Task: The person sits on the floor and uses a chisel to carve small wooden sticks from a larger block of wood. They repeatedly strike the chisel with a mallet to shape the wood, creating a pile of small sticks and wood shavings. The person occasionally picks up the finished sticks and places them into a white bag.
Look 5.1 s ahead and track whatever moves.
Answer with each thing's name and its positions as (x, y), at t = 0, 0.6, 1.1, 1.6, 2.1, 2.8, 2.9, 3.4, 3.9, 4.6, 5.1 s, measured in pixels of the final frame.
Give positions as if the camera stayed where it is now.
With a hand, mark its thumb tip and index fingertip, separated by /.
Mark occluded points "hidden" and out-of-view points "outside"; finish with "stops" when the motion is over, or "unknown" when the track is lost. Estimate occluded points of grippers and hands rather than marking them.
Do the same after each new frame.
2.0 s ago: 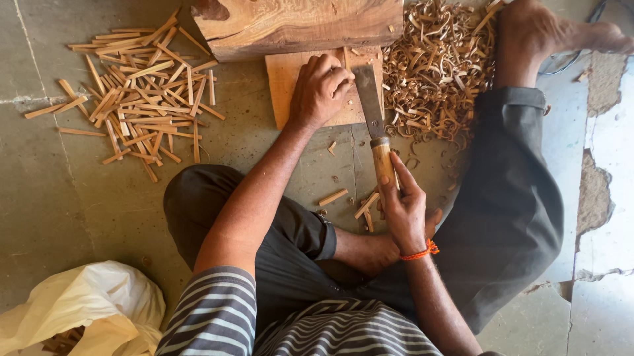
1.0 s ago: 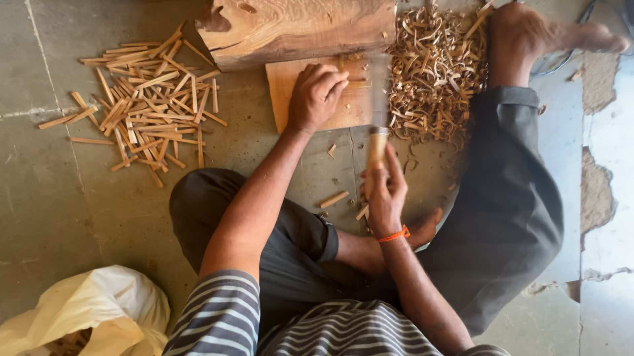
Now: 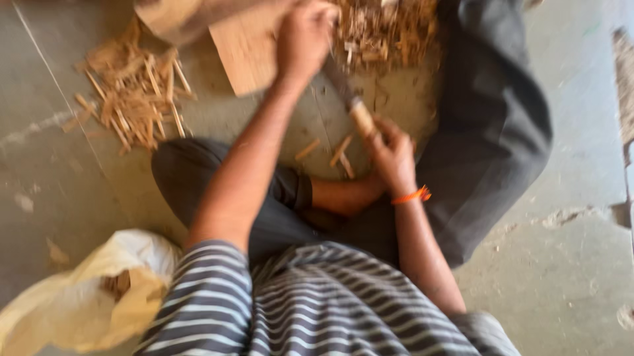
small wooden stick: (308, 149) (302, 123) (287, 118) (233, 22) (251, 76) (249, 74) (256, 57) (292, 3) (297, 15) (308, 8) (311, 10)
left hand: (331, 20)/(332, 22) (300, 123)/(302, 120) (292, 126)/(288, 116) (229, 27)/(213, 8) (241, 81)/(237, 51) (245, 80)/(229, 48) (259, 66)/(233, 35) (301, 30)/(296, 4) (314, 32)/(304, 4) (317, 40)/(314, 9) (320, 41)/(317, 12)
right hand: (368, 132)/(371, 117) (362, 126)/(366, 111) (360, 126)/(365, 113) (359, 128)/(364, 115) (357, 127)/(364, 115) (356, 130)/(362, 118) (355, 127)/(362, 114) (364, 131)/(369, 117) (360, 132)/(370, 106) (349, 135)/(362, 111) (349, 134)/(363, 111)

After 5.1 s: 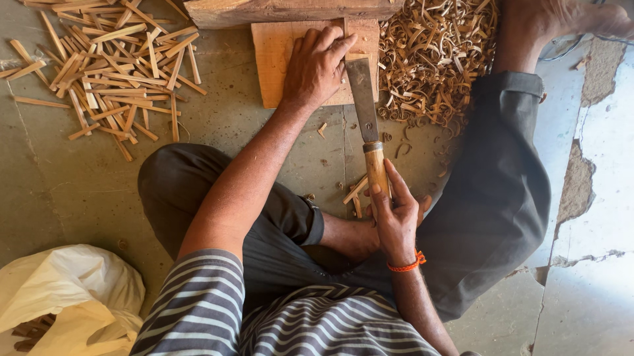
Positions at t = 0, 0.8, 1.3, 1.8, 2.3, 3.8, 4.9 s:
wooden-handled chisel: (372, 144) (360, 140) (359, 114) (346, 101) (376, 136) (363, 137) (368, 155)
small wooden stick: (346, 35) (336, 32) (341, 42) (329, 29) (332, 40) (330, 37) (323, 40)
left hand: (343, 67)/(350, 37) (339, 55)/(341, 62) (337, 58)/(343, 61) (335, 62)/(339, 58) (338, 65)/(336, 47) (334, 63)/(340, 62) (336, 61)/(329, 43)
right hand: (375, 187)/(388, 162) (363, 180)/(376, 155) (358, 148)/(370, 122) (349, 145)/(359, 120) (380, 179)/(388, 152) (370, 181)/(379, 155) (371, 190)/(379, 168)

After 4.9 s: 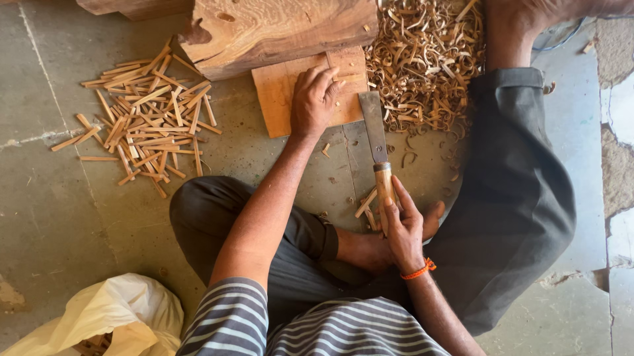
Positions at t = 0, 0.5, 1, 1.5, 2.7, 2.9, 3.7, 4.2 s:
wooden-handled chisel: (381, 165) (396, 140) (387, 149) (388, 150) (374, 158) (376, 157) (367, 154) (365, 138)
left hand: (342, 81)/(335, 66) (344, 88)/(337, 71) (341, 92)/(336, 75) (343, 92)/(338, 78) (340, 86)/(340, 71) (340, 85)/(343, 74) (339, 86)/(342, 85) (343, 84)/(340, 68)
right hand: (387, 199)/(393, 177) (400, 180)/(408, 157) (395, 184)/(401, 161) (393, 187)/(401, 163) (383, 197)/(391, 173) (382, 195)/(391, 172) (372, 184)/(380, 160) (377, 176)/(378, 153)

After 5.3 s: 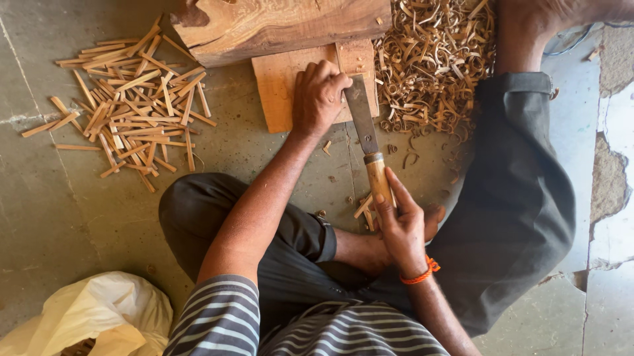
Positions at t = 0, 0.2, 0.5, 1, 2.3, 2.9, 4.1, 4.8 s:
wooden-handled chisel: (372, 156) (361, 121) (366, 146) (404, 152) (377, 162) (367, 154) (392, 156) (383, 157)
left hand: (343, 82)/(345, 84) (343, 82)/(346, 79) (340, 84)/(347, 80) (332, 72)/(329, 67) (342, 93)/(342, 73) (342, 91)/(347, 89) (337, 91)/(341, 85) (338, 90)/(337, 72)
right hand: (377, 199)/(388, 172) (363, 167)/(375, 140) (369, 175)/(379, 147) (404, 198)/(416, 172) (382, 202)/(392, 177) (370, 188)/(381, 162) (395, 193)/(404, 170) (386, 198)/(395, 173)

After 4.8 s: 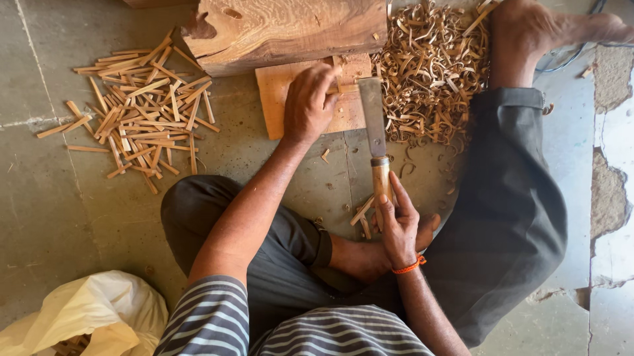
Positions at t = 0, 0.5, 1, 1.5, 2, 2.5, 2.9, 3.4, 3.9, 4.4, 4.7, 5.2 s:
wooden-handled chisel: (378, 160) (368, 161) (366, 170) (358, 140) (385, 164) (383, 165) (366, 167) (361, 154) (377, 152) (366, 160) (361, 140) (371, 138)
small wooden stick: (337, 70) (344, 70) (338, 86) (338, 77) (339, 77) (335, 79) (336, 77) (336, 74) (336, 73) (336, 72) (335, 64) (339, 73)
left hand: (336, 94)/(335, 76) (343, 94)/(348, 88) (341, 97)/(349, 91) (338, 101)/(344, 92) (339, 102)/(343, 92) (336, 104)/(343, 95) (337, 99)/(340, 95) (336, 100)/(340, 96) (340, 103)/(340, 90) (337, 95)/(342, 89) (339, 98)/(345, 90) (337, 91)/(337, 81)
right hand: (381, 201)/(390, 176) (373, 199)/(381, 175) (366, 187)/(376, 163) (360, 173)/(369, 150) (386, 200)/(396, 178) (383, 202)/(393, 180) (371, 204)/(378, 181) (368, 190)/(376, 165) (378, 192)/(387, 168) (370, 194)/(377, 171) (369, 182)/(376, 159) (375, 171)/(380, 150)

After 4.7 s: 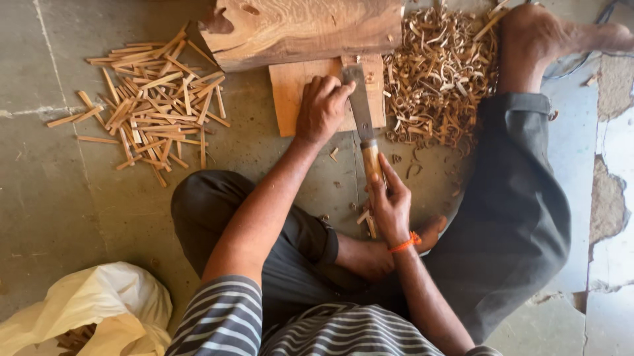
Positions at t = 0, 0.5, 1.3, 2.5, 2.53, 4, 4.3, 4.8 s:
wooden-handled chisel: (368, 142) (377, 140) (370, 182) (363, 180) (362, 177) (510, 159) (439, 159) (394, 175)
small wooden stick: (363, 216) (363, 216) hidden (428, 107) (429, 111) (437, 182) (385, 166) (326, 106)
left hand: (347, 103)/(353, 94) (346, 96)/(346, 85) (390, 81)/(393, 77) (399, 96)/(395, 97) (397, 96)/(392, 98) (414, 177)/(413, 172) (358, 145)/(352, 138) (329, 105)/(324, 86)
right hand: (375, 184)/(382, 162) (382, 173)/(386, 153) (379, 215)/(383, 192) (369, 211)/(376, 185) (369, 211)/(376, 185) (505, 205)/(507, 174) (442, 201)/(448, 175) (410, 181)/(413, 165)

